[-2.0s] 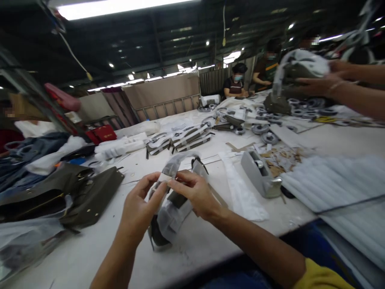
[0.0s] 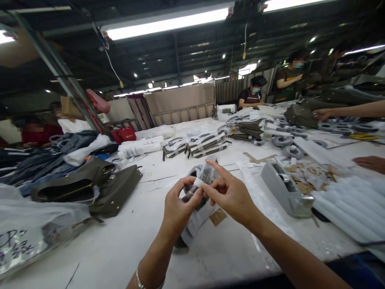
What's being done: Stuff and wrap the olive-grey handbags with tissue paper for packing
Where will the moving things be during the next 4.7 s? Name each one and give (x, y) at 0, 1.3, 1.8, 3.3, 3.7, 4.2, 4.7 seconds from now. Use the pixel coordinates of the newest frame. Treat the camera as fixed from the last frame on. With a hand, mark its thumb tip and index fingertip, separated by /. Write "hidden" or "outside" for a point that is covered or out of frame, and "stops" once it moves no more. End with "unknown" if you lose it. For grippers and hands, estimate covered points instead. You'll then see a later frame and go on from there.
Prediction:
olive-grey handbag wrapped in tissue: (196, 207) (204, 204) (203, 194) (198, 194) stops
brown hang tag with string: (218, 217) (218, 217) (218, 217) (233, 210) (242, 203) (242, 202) (256, 208)
left hand: (201, 189)/(198, 184) (200, 195)/(194, 181) (193, 201)/(190, 185) (233, 183)/(233, 182) (237, 182)/(237, 181) (241, 183)/(241, 181) (232, 179)/(234, 181)
right hand: (203, 186)/(208, 160) (209, 183)/(216, 156) (231, 216)/(224, 215) (233, 211)/(232, 194) (237, 218)/(240, 208) (239, 209)/(244, 196) (257, 200)/(252, 198)

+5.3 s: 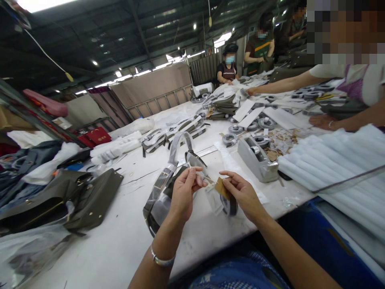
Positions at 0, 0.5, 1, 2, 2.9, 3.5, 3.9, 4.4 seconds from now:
brown hang tag with string: (221, 189) (224, 190) (220, 196) (191, 200) (193, 233) (173, 222) (175, 227) (165, 209)
left hand: (195, 168)/(201, 170) (195, 170)/(199, 167) (188, 170)/(191, 165) (183, 178)/(187, 171) (140, 201)/(148, 189) (151, 201)/(156, 197) (137, 198)/(141, 201) (132, 203)/(140, 193)
right hand: (223, 181)/(220, 174) (221, 182)/(216, 178) (215, 189)/(209, 186) (191, 203)/(185, 194) (175, 207)/(175, 210) (154, 200)/(155, 207) (160, 209)/(161, 191) (161, 210)/(164, 207)

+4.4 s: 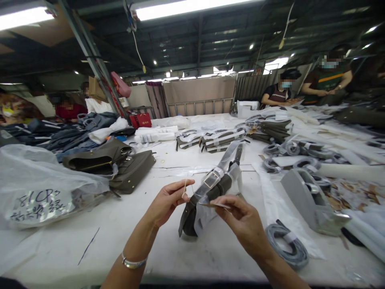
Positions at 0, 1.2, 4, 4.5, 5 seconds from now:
olive-grey handbag with gold clasp: (134, 171) (134, 171) (139, 164) (143, 144) (229, 221)
brown hang tag with string: (217, 206) (170, 210) hidden hidden hidden
left hand: (186, 188)/(190, 181) (171, 214)/(168, 200) (145, 167)/(139, 164) (133, 137)/(136, 143) (224, 257)/(226, 257)
right hand: (215, 207)/(215, 205) (204, 195)/(195, 187) unknown

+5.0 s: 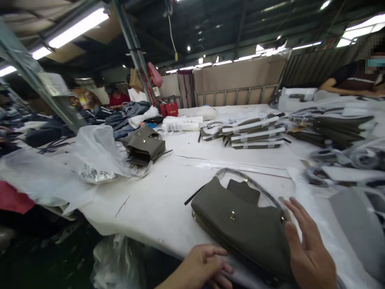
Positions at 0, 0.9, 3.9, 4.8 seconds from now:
olive-grey handbag with gold clasp: (241, 225) (225, 219) (221, 211) (221, 211)
left hand: (228, 258)/(232, 258) (216, 247)/(227, 221) unknown
right hand: (283, 223)/(284, 202) (244, 256)/(235, 220) (300, 218)/(290, 208) (180, 196)/(176, 194)

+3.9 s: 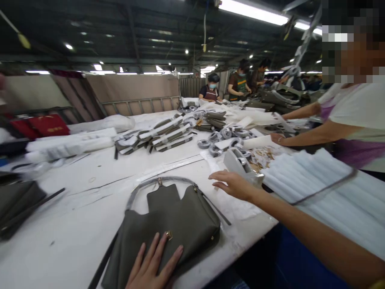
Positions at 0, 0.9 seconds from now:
right hand: (215, 186)/(209, 182) (88, 261)/(81, 263)

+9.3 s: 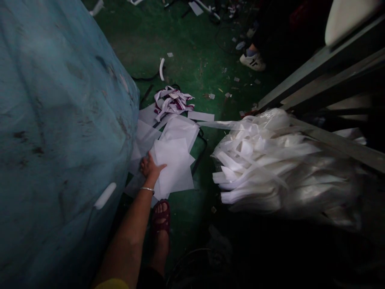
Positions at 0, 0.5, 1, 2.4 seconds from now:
white tissue paper sheets: (172, 166) (177, 181) (182, 177) (187, 183)
left hand: (166, 164)/(148, 153) (167, 176)/(163, 172) (173, 172)/(171, 170) (180, 176)/(178, 175)

